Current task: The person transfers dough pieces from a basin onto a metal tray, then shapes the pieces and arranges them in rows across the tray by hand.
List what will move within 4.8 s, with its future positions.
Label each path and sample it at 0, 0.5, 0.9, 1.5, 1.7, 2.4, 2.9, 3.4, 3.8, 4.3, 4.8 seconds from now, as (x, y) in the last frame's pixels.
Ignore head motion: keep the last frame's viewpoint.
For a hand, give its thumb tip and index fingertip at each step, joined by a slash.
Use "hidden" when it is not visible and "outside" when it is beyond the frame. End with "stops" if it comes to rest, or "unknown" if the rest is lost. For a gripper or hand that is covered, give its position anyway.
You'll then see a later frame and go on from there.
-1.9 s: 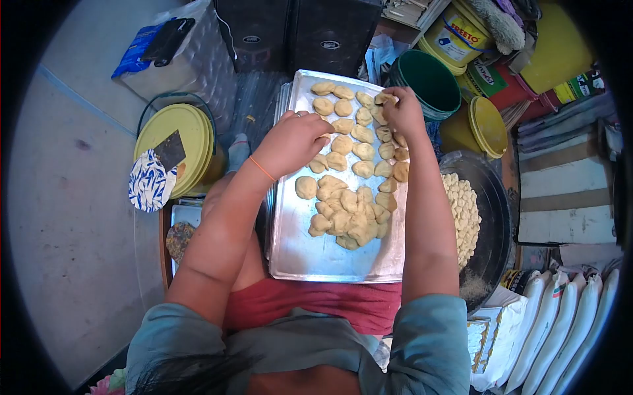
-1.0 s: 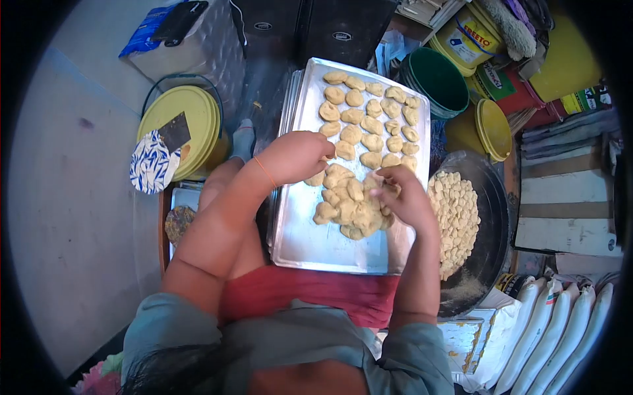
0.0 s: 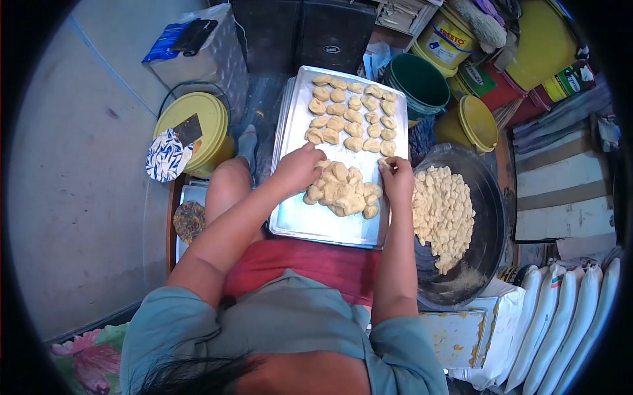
clump of dough pieces: (342, 190) (342, 190) (342, 190) (342, 190) (342, 190) (342, 190) (349, 206) (341, 209) stops
small dough piece: hidden hidden hidden hidden hidden hidden (374, 187) (381, 183) (388, 184) stops
oval dough piece: hidden hidden hidden (343, 173) (348, 158) stops
left hand: (319, 169)/(322, 161) (310, 157)/(317, 150) (315, 123)/(315, 117) (313, 155)/(313, 147) (324, 156)/(329, 148) (347, 162)/(352, 157) (345, 194)/(352, 189) (348, 187)/(349, 184) (370, 183)/(371, 180) (317, 177)/(319, 170) (311, 176)/(315, 160)
right hand: (382, 166)/(389, 160) (340, 176)/(337, 160) (336, 157)/(332, 151) (339, 174)/(343, 166) (353, 163)/(355, 158) (375, 165)/(379, 161) (376, 187)/(378, 179) (388, 185)/(387, 178) (379, 201)/(383, 193) (361, 188)/(362, 177) (352, 177)/(351, 168)

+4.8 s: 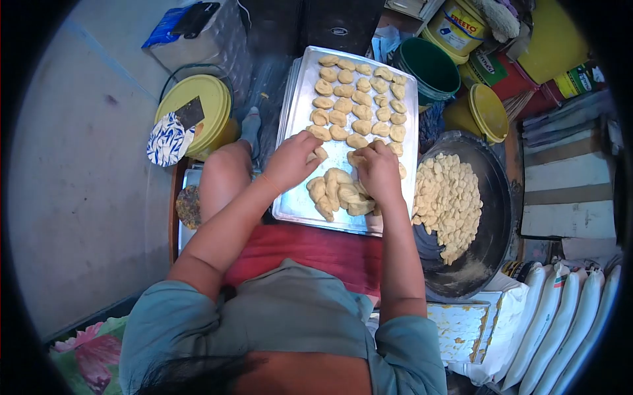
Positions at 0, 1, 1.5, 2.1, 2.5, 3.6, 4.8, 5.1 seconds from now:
clump of dough pieces: (339, 194) (339, 194) (339, 194) (339, 194) (339, 194) (339, 194) (379, 198) (371, 212)
lumpy dough piece: hidden hidden hidden hidden hidden (325, 198) (310, 165) (310, 165)
left hand: (316, 159)/(321, 142) (278, 165)/(282, 153) (274, 155)/(277, 143) (294, 152)/(296, 141) (323, 192)/(331, 172) (323, 195)/(325, 186) (336, 212)/(332, 203) (331, 212)/(326, 206)
right hand: (360, 161)/(359, 152) (282, 253)/(278, 256) (313, 216)/(316, 213) (304, 217)/(308, 214) (297, 213)/(300, 209) (421, 197)/(428, 189) (385, 206)/(393, 200) (376, 217)/(377, 200)

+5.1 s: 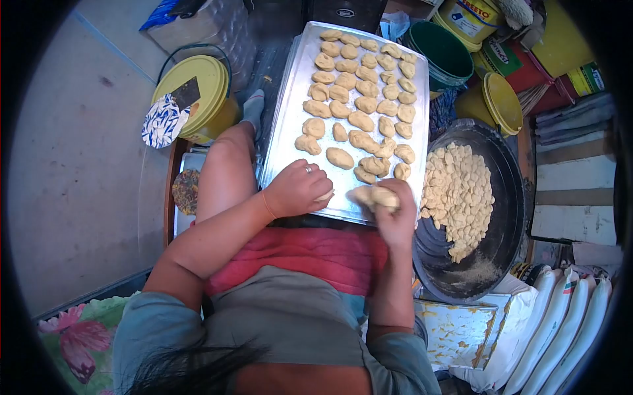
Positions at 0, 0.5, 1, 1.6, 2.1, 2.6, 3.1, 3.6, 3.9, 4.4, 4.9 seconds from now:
clump of dough pieces: (374, 197) (322, 193) (360, 194) (371, 195) (368, 194) (382, 199) (345, 195) (345, 192) (358, 190) (377, 202) (335, 210)
lumpy dough piece: (324, 195) (290, 159) hidden hidden hidden hidden hidden hidden hidden (308, 171) (308, 171)
left hand: (328, 196)/(323, 189) (303, 164)/(303, 154) (315, 191)/(319, 183) (327, 180)/(332, 174) (329, 172)/(332, 170) (325, 179)/(334, 172) (311, 188)/(313, 173) (324, 192)/(330, 174) (341, 190)/(332, 180) (390, 159)/(406, 178) (345, 212)/(356, 200)
right hand: (380, 204)/(382, 184) (329, 214)/(323, 192) (361, 203)/(362, 179) (371, 205)/(375, 178) (367, 203)/(371, 172) (386, 205)/(386, 184) (351, 197)/(348, 181) (354, 178)/(349, 167) (381, 176)/(363, 164) (455, 200)/(477, 190) (354, 204)/(360, 199)

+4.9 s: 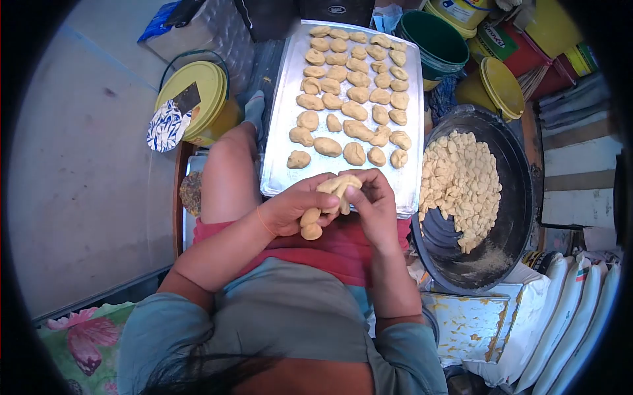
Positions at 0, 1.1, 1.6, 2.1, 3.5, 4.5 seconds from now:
clump of dough pieces: (330, 197) (286, 171) (291, 172) (284, 170) (305, 180) (300, 188)
folded dough piece: hidden (308, 178) hidden hidden hidden (319, 164)
small folded dough piece: hidden hidden hidden hidden (323, 176) (342, 175)
left hand: (336, 196)/(350, 186) (271, 150)/(298, 155) (278, 147)/(302, 166) (270, 142)/(298, 158) (308, 175)/(316, 168) (301, 180)/(311, 155)
right hand: (346, 189)/(351, 184) (316, 189)/(314, 167) (320, 186)/(319, 170) (329, 171)/(334, 160) (314, 188)/(318, 163) (344, 184)/(349, 174)

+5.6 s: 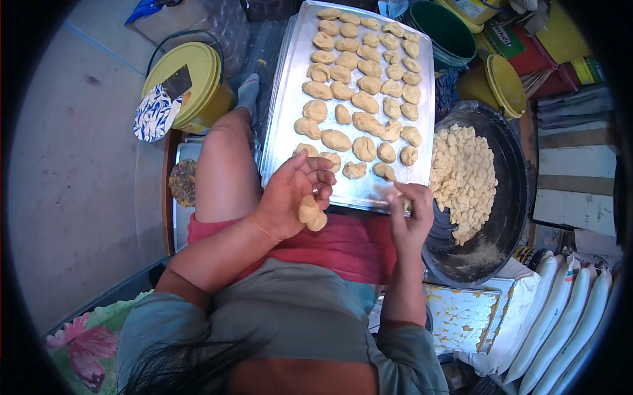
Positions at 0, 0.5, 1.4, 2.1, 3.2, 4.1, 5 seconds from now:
clump of dough pieces: (312, 212) (366, 198) (324, 165) (327, 189) hidden (345, 172) (320, 123)
left hand: (300, 151)/(329, 165) (358, 207)/(363, 194) (310, 161)/(323, 150) (325, 188)/(336, 178) (350, 181)/(358, 170) (339, 165)/(340, 159) (298, 111)/(308, 118)
right hand: (387, 195)/(397, 185) (371, 202)/(378, 188) (424, 182)/(428, 179) (419, 197)/(428, 188) (382, 206)/(388, 194) (350, 178)/(350, 163) (319, 121)/(323, 114)

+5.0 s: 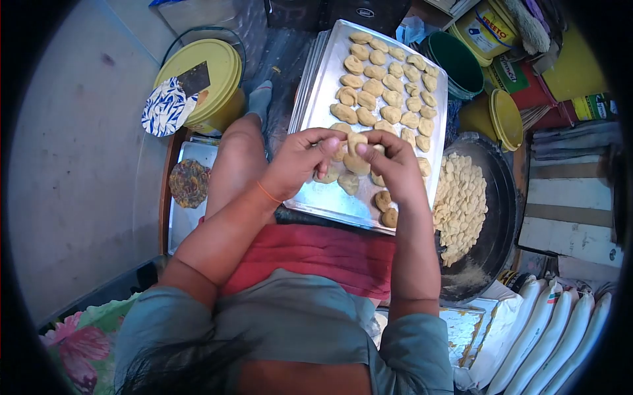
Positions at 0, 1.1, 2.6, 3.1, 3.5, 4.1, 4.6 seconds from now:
clump of dough pieces: (354, 150) (337, 162) (365, 192) (361, 186) hidden hidden hidden
left hand: (337, 136)/(342, 143) (331, 153)/(339, 153) (363, 199)/(370, 188) (365, 188)/(361, 181) (340, 130)/(348, 140) (343, 161)/(345, 149) (334, 189)/(341, 170)
right hand: (355, 149)/(356, 141) (353, 172)/(357, 159) (368, 195)/(376, 176) (364, 185)/(371, 179) (371, 145)/(375, 131) (428, 196)/(431, 189) (385, 208)/(394, 199)

